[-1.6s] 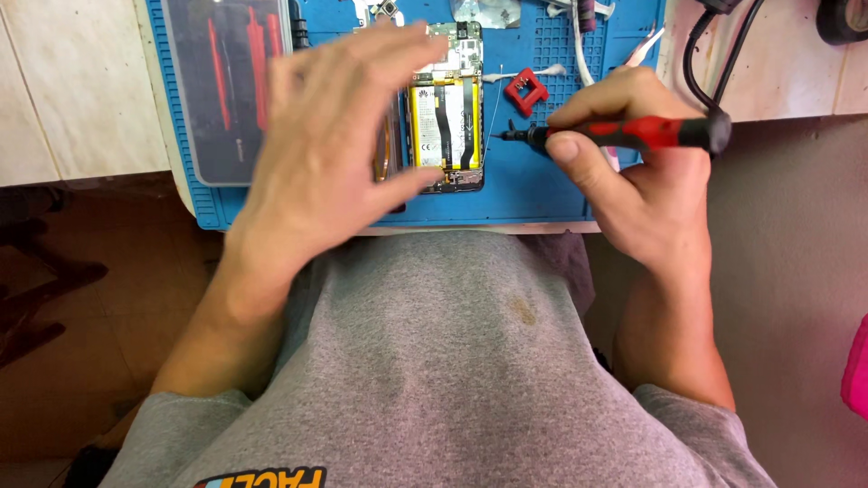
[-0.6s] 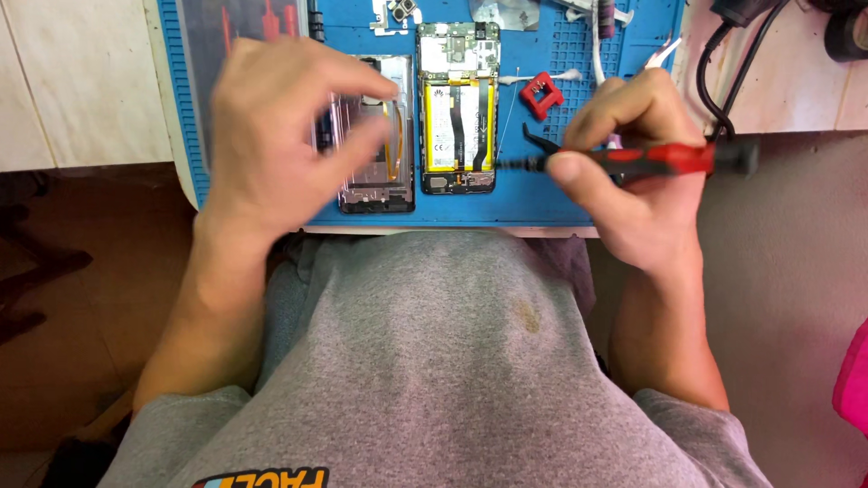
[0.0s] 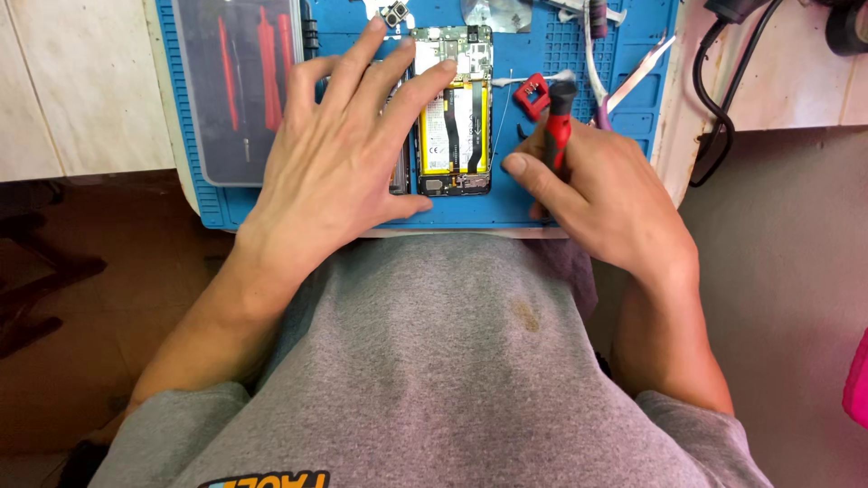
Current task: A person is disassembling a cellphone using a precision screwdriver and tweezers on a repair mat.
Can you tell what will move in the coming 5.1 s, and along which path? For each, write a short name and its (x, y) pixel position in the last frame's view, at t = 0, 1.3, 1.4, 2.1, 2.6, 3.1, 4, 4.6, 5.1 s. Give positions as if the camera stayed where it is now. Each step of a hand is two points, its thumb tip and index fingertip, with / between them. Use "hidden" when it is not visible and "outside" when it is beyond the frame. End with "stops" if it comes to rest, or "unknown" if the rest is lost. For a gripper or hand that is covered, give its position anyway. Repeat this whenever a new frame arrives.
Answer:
red and black precision screwdriver: (557, 133) (538, 144) (538, 143) (535, 147) (533, 150) (531, 148) (535, 151) (551, 155) (553, 148)
left hand: (423, 213)/(446, 69) (424, 174)/(454, 143) (424, 174)/(454, 145) (418, 183)/(447, 148) (407, 177)/(442, 150) (416, 184)/(439, 151) (412, 188)/(428, 139) (416, 182)/(438, 147) (420, 184)/(434, 151)
right hand: (515, 156)/(535, 178) (504, 166)/(534, 181) (504, 166)/(534, 181) (502, 170)/(535, 184) (501, 173)/(540, 184) (501, 171)/(543, 183) (501, 176)/(536, 185) (513, 175)/(502, 180) (513, 171)/(500, 181)

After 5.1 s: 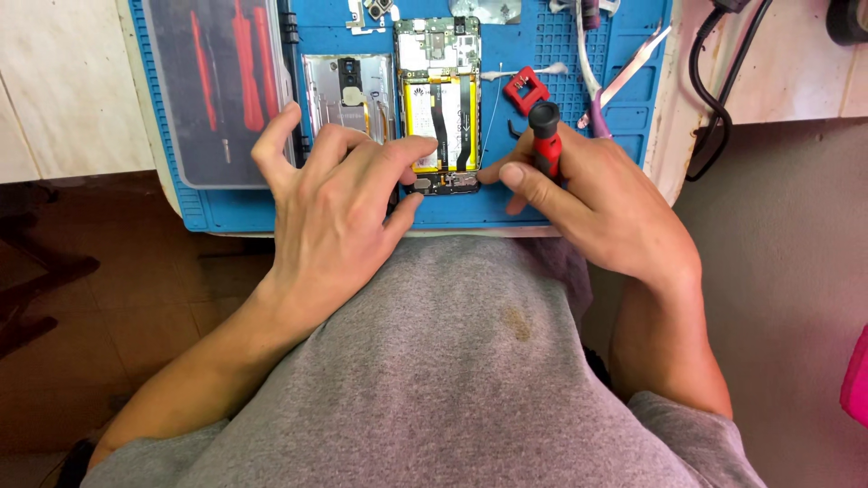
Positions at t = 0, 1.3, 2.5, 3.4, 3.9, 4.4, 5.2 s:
red and black precision screwdriver: (547, 145) (524, 140) (597, 132) (471, 128) (349, 17) outside outside
small metal screwdriver bit: hidden hidden hidden (338, 170) (269, 141) (284, 131) (245, 116)
left hand: (410, 183)/(423, 150) (421, 185)/(428, 157) (420, 172)/(420, 156) (357, 167)/(339, 168) (151, 92)/(120, 6) (308, 145)/(186, 25) (312, 152)/(248, 53)
right hand: (505, 170)/(493, 179) (494, 157)/(508, 166) (594, 148)/(525, 161) (400, 155)/(413, 129) outside/(321, 54) outside/(286, 27) outside/(269, 34)

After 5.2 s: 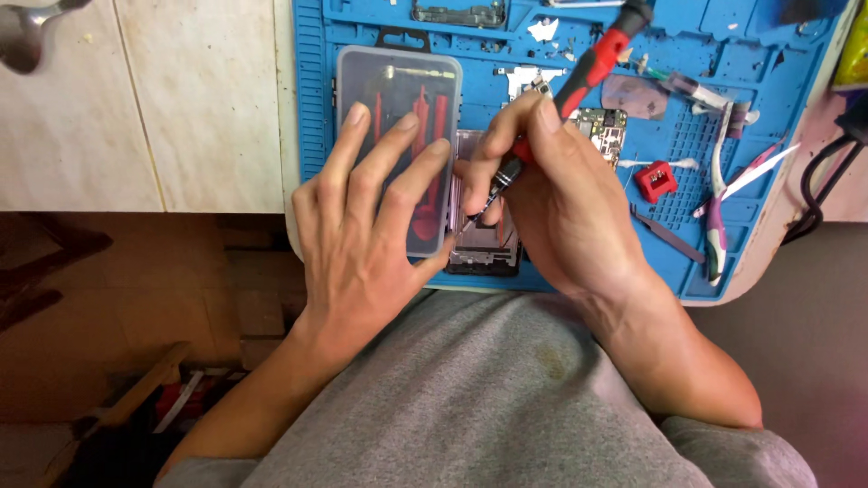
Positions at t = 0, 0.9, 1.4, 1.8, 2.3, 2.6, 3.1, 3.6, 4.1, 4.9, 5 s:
red and black precision screwdriver: (563, 106) (493, 111) (512, 117) (502, 112) (486, 126) (473, 122) (452, 122) (445, 114) (440, 108) (434, 131) (468, 116)
screwdriver bit case with clear lids: (396, 152) (360, 153) (388, 145) (396, 166) (397, 179) (394, 179) (387, 179) (383, 175) (383, 174) (376, 177) (377, 180)
small metal screwdriver bit: (465, 226) hidden hidden hidden hidden hidden hidden hidden hidden hidden (478, 251)
left hand: (452, 220)/(441, 147) (242, 268)/(267, 161) (264, 228)/(286, 130) (308, 222)/(323, 160) (398, 240)/(321, 159) (396, 237)/(330, 153) (391, 238)/(327, 154) (388, 234)/(323, 155) (379, 234)/(322, 156) (373, 276)/(379, 275) (350, 271)/(379, 270)
right hand: (548, 106)/(495, 153) (458, 171)/(447, 137) (454, 173)/(470, 172) (456, 170)/(475, 174) (438, 196)/(460, 160) (432, 190)/(462, 159) (423, 185)/(459, 159) (418, 181)/(454, 152) (416, 179)/(454, 148) (434, 184)/(427, 185) (465, 157)/(434, 167)

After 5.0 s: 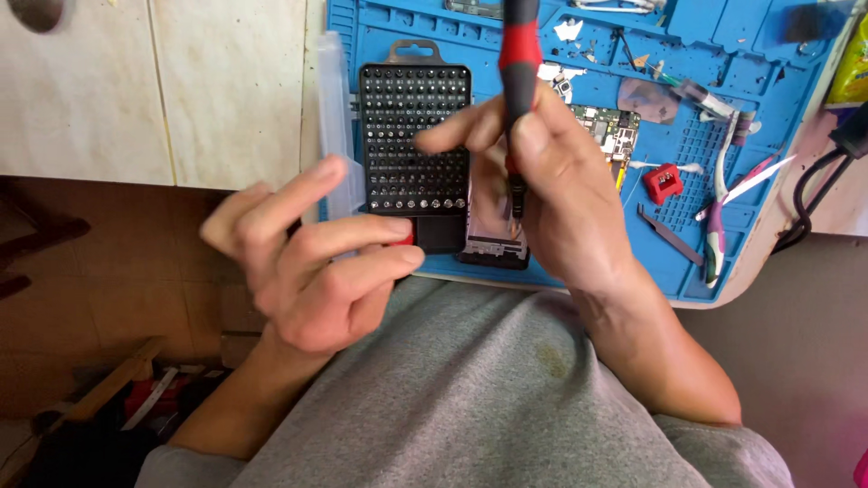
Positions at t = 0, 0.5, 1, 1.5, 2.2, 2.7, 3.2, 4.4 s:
red and black precision screwdriver: (518, 95) (537, 141) (533, 146) (549, 142) (550, 145) (484, 218) (471, 234) (491, 169)
small metal screwdriver bit: (517, 229) (411, 241) (414, 242) (421, 234) (411, 241) (424, 243) hidden (422, 198)
left hand: (387, 244)/(411, 247) (409, 227)/(387, 229) (405, 244)/(398, 236) (399, 230)/(393, 238) (404, 243)/(399, 238) (406, 243)/(411, 232) (403, 249)/(414, 237) (389, 233)/(389, 230)
right hand: (518, 132)/(474, 147) (520, 152)/(494, 151) (515, 160)/(491, 162) (531, 153)/(503, 152) (533, 149)/(512, 161) (437, 244)/(437, 223) (421, 266)/(449, 246) (437, 205)/(454, 195)

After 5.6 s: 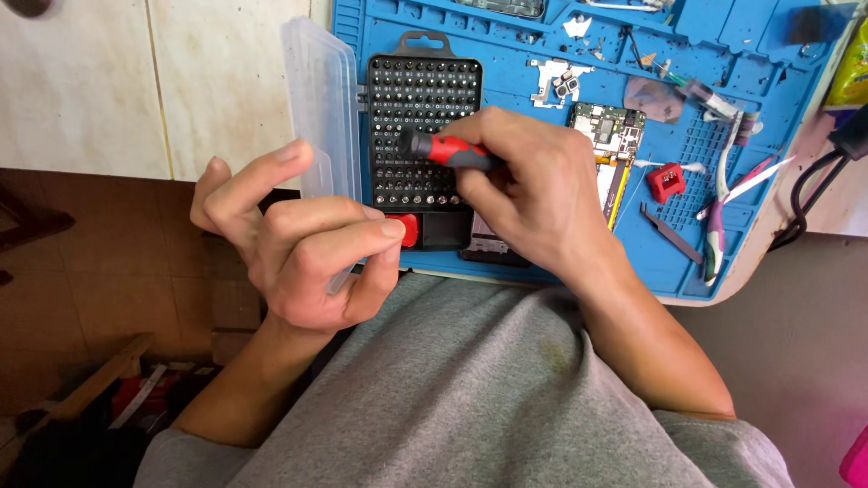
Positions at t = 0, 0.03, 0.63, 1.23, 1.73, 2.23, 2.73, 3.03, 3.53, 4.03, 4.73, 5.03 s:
red and black precision screwdriver: (456, 153) (456, 153) (469, 159) (510, 159) (426, 191) (419, 204) (500, 183) (730, 154) (722, 178) (672, 214) (649, 211) (632, 206)
screwdriver bit case with clear lids: (423, 152) (423, 152) (423, 152) (423, 152) (423, 152) (423, 152) (427, 156) (435, 158) (435, 167) (426, 175) (423, 169) (422, 168)
small metal screwdriver bit: hidden hidden hidden hidden hidden hidden hidden (648, 152) (652, 181) (609, 223) (596, 220) (583, 218)
left hand: (381, 227)/(396, 229) (382, 227)/(396, 228) (384, 226)/(398, 229) (383, 227)/(380, 226) (383, 232)/(367, 222) (395, 234)/(380, 226) (411, 256)/(373, 230) (465, 244)/(452, 213) (521, 254)/(536, 193) (516, 241)/(536, 134) (446, 227)/(517, 149) (482, 233)/(511, 129)
right hand: (473, 171)/(443, 151) (477, 172)/(443, 150) (483, 177)/(441, 145) (484, 167)/(503, 172) (440, 199)/(453, 182) (418, 212)/(450, 183) (505, 200)/(496, 175) (688, 137)/(704, 154) (685, 170)/(700, 183) (638, 212)/(653, 221) (622, 217)/(636, 221) (611, 218)/(622, 220)

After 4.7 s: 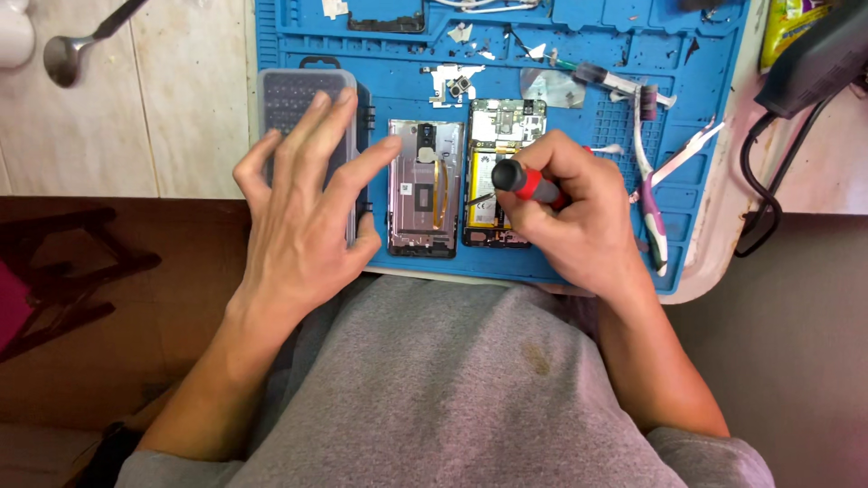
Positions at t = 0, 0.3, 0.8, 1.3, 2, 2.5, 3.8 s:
red and black precision screwdriver: (532, 186) (515, 183) (493, 203) (498, 198) (563, 178) (654, 188) (591, 174)
small metal screwdriver bit: (481, 199) (470, 199) (448, 218) (451, 213) (504, 214) (499, 229) (479, 232)
left hand: (356, 219)/(387, 138) (399, 226)/(383, 122) (436, 188)/(388, 65) (432, 174)/(406, 94) (500, 220)/(488, 217) (510, 236)/(485, 231) (496, 235)/(472, 233)
right hand: (511, 196)/(515, 196) (502, 198)/(503, 196) (488, 219)/(480, 215) (480, 215)/(486, 217) (529, 190)/(525, 197) (701, 175)/(598, 181) (636, 159)/(564, 169)

